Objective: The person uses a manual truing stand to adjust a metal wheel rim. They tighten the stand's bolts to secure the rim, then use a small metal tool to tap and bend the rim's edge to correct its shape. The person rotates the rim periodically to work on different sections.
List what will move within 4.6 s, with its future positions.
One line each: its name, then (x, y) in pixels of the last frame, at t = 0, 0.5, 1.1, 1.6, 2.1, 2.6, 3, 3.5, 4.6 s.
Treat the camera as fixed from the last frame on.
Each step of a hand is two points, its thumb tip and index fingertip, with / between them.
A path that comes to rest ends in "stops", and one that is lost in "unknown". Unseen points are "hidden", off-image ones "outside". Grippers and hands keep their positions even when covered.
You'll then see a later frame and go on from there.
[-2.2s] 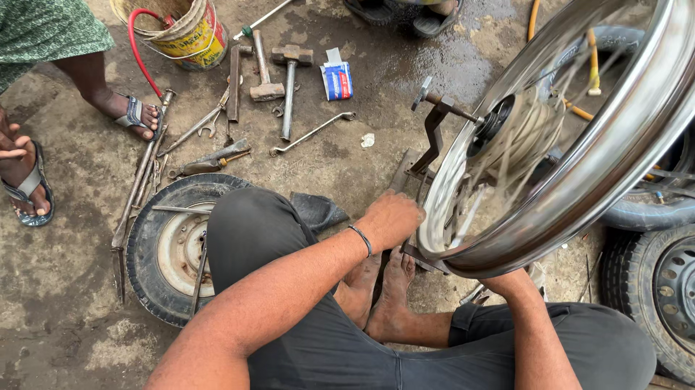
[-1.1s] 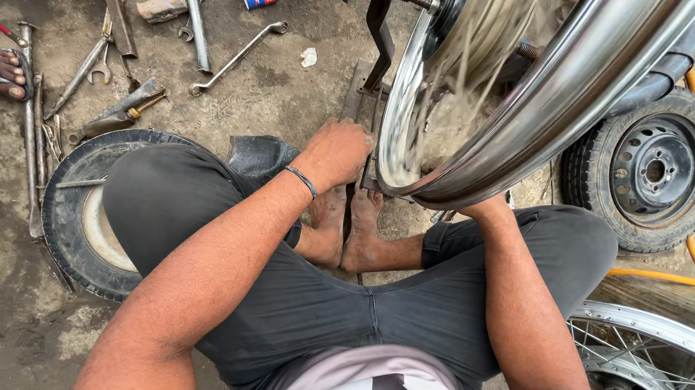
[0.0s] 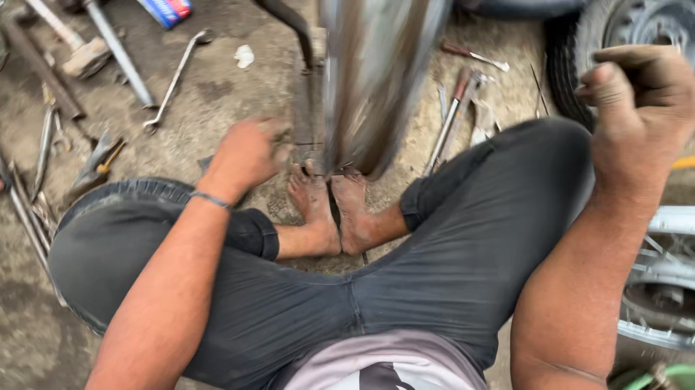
chrome spoked wheel rim: (375, 76) (375, 76) (411, 88) (393, 44) (390, 35) (363, 70) (348, 76) (346, 59) outside
left hand: (288, 150)/(287, 132) (267, 166)/(257, 145) (402, 217)/(361, 165) (411, 194)/(354, 157) (422, 207)/(346, 172) (393, 183)/(334, 171) (387, 169)/(307, 131) outside (331, 210)/(328, 177)
right hand: (590, 80)/(593, 73) (476, 156)/(480, 152) (461, 78)/(461, 74) (448, 93)/(446, 90) (488, 70)/(485, 65) (694, 107)/outside (452, 113)/(454, 116) (376, 174)/(382, 157) (383, 168)/(379, 156)

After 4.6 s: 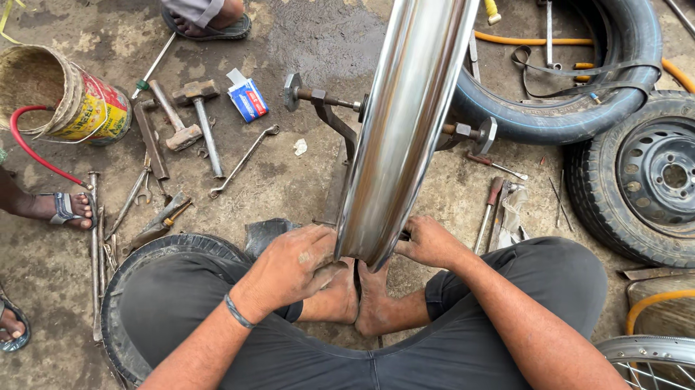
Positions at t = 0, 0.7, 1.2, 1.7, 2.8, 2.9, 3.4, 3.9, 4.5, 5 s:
chrome spoked wheel rim: (404, 125) (404, 125) (404, 125) (404, 125) (404, 125) (404, 125) (404, 125) (404, 125) (431, 106) (440, 110)
small metal spoke wrench: (404, 235) (397, 231) (392, 228) hidden hidden hidden hidden hidden hidden hidden
left hand: (335, 275)/(337, 245) (344, 268)/(346, 242) (338, 267)/(341, 247) (353, 274)/(344, 251) (352, 273)/(347, 247) (352, 273)/(347, 248) (350, 271)/(347, 247) (355, 266)/(351, 251) (368, 266)/(355, 214) (410, 130)/(404, 135)

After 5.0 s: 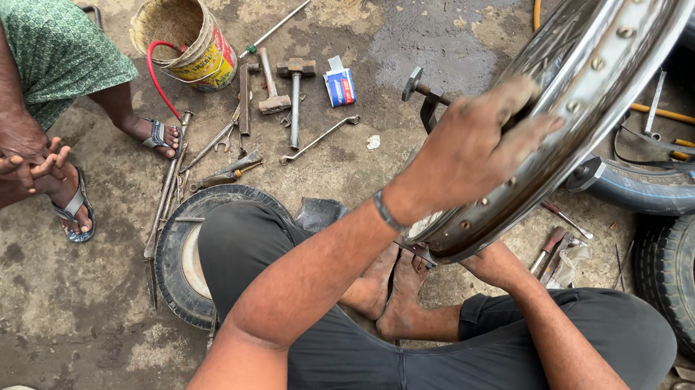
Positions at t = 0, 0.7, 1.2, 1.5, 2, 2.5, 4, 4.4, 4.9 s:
chrome spoked wheel rim: (554, 125) (438, 153) (469, 151) (471, 151) (467, 157) (429, 156) (542, 113) (512, 126) (499, 140)
small metal spoke wrench: hidden (457, 227) (456, 231) (456, 230) (454, 229) (454, 228) (519, 235) (546, 219) hidden
left hand: (548, 124)/(533, 130) (423, 232)/(437, 218) (509, 162)/(494, 125) (520, 161)/(495, 123) (496, 150)/(461, 149) (411, 230)/(423, 220) (455, 234)/(465, 202) (468, 228)/(468, 192) (476, 227)/(484, 190)
right hand: (450, 255)/(447, 242) (453, 238)/(457, 227) (451, 241)/(454, 229) (449, 242)/(454, 229) (450, 241)/(453, 230) (448, 240)/(453, 231) (491, 226)/(494, 217) (516, 213)/(523, 204) (552, 181)/(541, 178)

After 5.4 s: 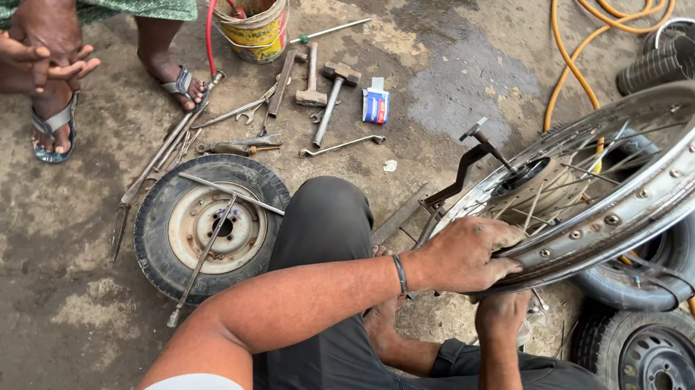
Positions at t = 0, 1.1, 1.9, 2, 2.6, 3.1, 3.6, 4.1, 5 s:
chrome spoked wheel rim: (570, 186) (605, 194) (614, 193) (606, 194) (596, 199) (611, 224) stops
small metal spoke wrench: hidden (575, 284) (528, 292) (520, 293) (517, 311) (517, 318) (527, 311) (484, 279) (466, 279)
left hand: (513, 270)/(519, 248) (510, 273)/(520, 236) (494, 281)/(504, 254) (491, 277)/(500, 253) (582, 220)/(582, 213) (472, 291)/(479, 257) (551, 344)/(542, 342) (545, 312)/(541, 307) (442, 241)/(452, 225)
right hand: (518, 272)/(501, 270) (544, 275)/(558, 271) (496, 272)/(494, 279) (503, 284)/(510, 282) (514, 322)/(503, 328) (515, 325)/(507, 329) (522, 320)/(508, 324) (483, 288)/(482, 277) (464, 282)/(468, 274)

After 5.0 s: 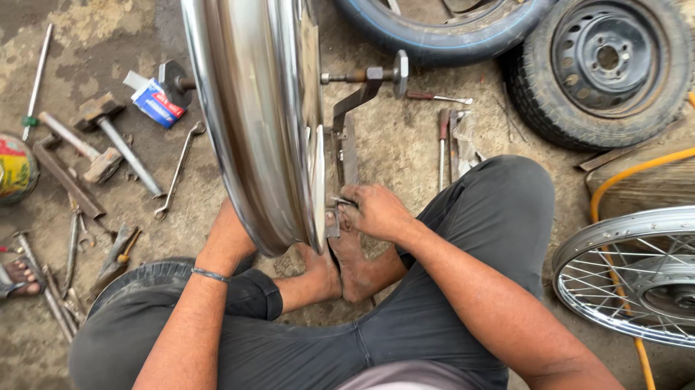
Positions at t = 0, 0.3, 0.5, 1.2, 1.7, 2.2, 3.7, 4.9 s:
chrome spoked wheel rim: (261, 119) (261, 119) (261, 119) (266, 151) (273, 145) (272, 153) (240, 147) (298, 97)
small metal spoke wrench: (345, 202) (345, 196) (344, 194) (346, 194) (343, 193) (344, 192) (338, 195) (343, 175)
left hand: (282, 217)/(276, 193) (277, 261)/(276, 232) (299, 257)/(288, 236) (298, 247)/(297, 234) (264, 249)/(225, 197) (280, 221)/(258, 191) (293, 248)/(289, 218) (299, 229)/(290, 184)
right hand: (344, 208)/(345, 194) (347, 203)/(347, 189) (343, 203)/(342, 186) (343, 203)/(348, 194) (343, 201)/(343, 189) (343, 199)/(343, 185) (350, 204)/(341, 191) (322, 123)/(327, 146)

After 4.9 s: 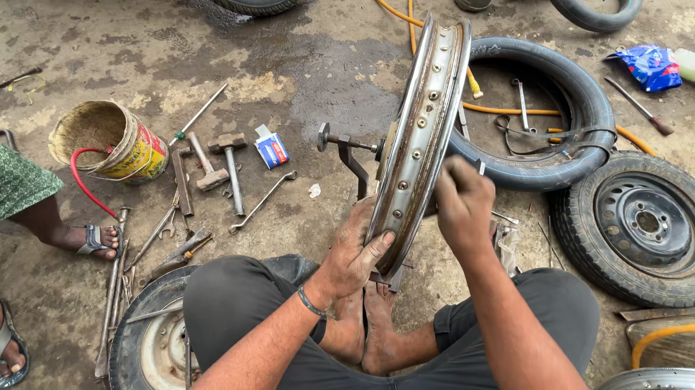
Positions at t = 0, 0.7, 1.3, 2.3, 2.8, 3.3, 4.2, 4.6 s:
chrome spoked wheel rim: (421, 146) (411, 144) (410, 151) (410, 130) (456, 140) (371, 190) stops
small metal spoke wrench: (431, 210) hidden hidden (427, 239) (454, 243) (443, 233) (393, 250) (394, 251)
left hand: (390, 235)/(391, 203) (387, 233)/(388, 208) (385, 226)/(387, 204) (389, 226)/(383, 198) (490, 0)/(483, 8) (319, 210)/(324, 192) (335, 261)/(335, 230) (360, 268)/(364, 251)
right hand: (431, 168)/(425, 186) (420, 196)/(426, 230) (401, 242)/(405, 256) (436, 230)/(435, 242) (454, 243)/(446, 242) (444, 244)/(440, 236) (390, 257)/(395, 249) (391, 258)/(385, 239)

